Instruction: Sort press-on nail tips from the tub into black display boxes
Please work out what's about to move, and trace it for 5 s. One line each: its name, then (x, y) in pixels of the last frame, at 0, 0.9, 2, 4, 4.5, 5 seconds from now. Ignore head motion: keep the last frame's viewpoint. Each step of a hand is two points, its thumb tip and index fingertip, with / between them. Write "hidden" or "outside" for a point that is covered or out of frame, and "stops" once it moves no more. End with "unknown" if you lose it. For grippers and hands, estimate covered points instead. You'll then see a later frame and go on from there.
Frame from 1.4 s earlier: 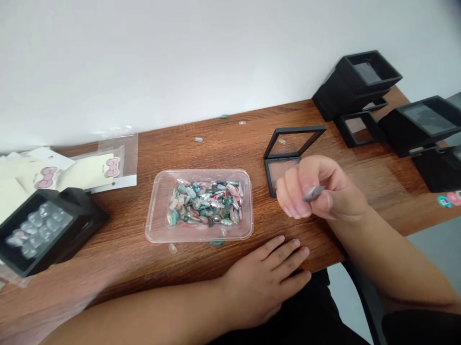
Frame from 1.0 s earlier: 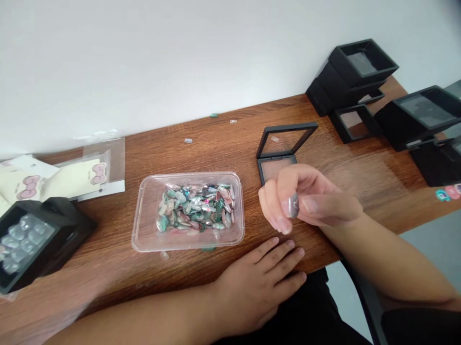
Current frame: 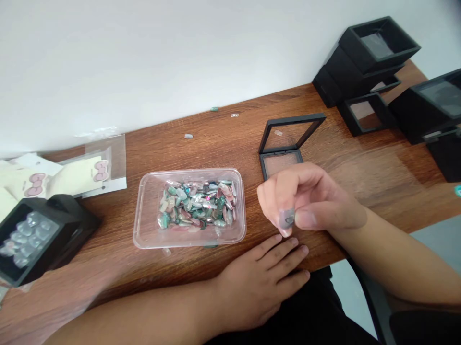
black hinged display box: (287, 147) (287, 147) (281, 210) (289, 203) stops
gray-blue decorated nail tip: (287, 218) (282, 230) (307, 225) hidden (266, 219) (266, 220)
left hand: (285, 298)/(308, 273) (285, 299)/(308, 273) (285, 288)/(310, 265) stops
right hand: (298, 233)/(293, 230) (287, 244)/(286, 238) (305, 237)/(312, 237) unknown

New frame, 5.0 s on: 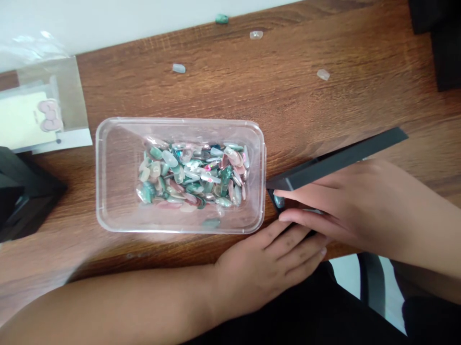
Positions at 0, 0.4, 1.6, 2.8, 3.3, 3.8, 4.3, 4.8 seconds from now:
right hand: (296, 202)/(299, 208) (303, 196)/(302, 211) (208, 186)/(209, 196) unknown

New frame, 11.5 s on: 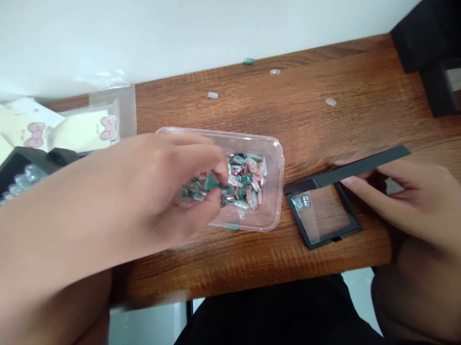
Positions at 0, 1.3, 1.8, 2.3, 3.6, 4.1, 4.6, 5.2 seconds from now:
dark nail tip with red gem: hidden hidden hidden (427, 330) hidden (418, 333) (366, 269) (358, 255)
right hand: (347, 184)/(364, 191) (345, 184)/(362, 191) (350, 175)/(347, 172) (366, 177)/(348, 168) (363, 192)/(358, 183) (390, 244)/(385, 230) unknown

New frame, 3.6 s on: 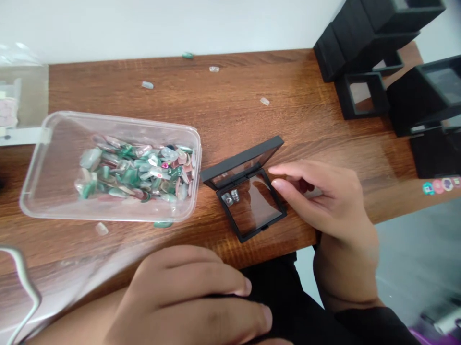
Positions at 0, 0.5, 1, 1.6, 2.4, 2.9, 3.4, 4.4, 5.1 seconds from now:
dark nail tip with red gem: hidden (281, 310) (266, 256) (262, 244) (269, 251) (257, 192) (243, 197) stops
right hand: (277, 185)/(274, 178) (282, 230)/(277, 218) unknown

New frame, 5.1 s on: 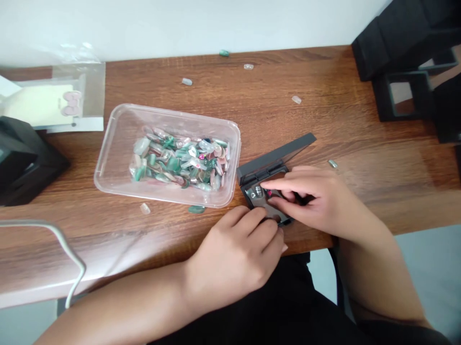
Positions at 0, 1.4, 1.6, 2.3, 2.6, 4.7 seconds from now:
green nail tip: (196, 209) (196, 209) (197, 211) (211, 213) (222, 218) (194, 275)
left hand: (282, 244)/(280, 236) (266, 251)/(274, 244) (192, 225)/(198, 214) (210, 222)/(204, 203) (210, 219)/(209, 217) (139, 320)/(159, 337)
right hand: (275, 195)/(261, 188) (276, 199)/(272, 178) (283, 191)/(284, 172) (288, 185)/(288, 169) (289, 185)/(287, 171) (291, 185)/(286, 175)

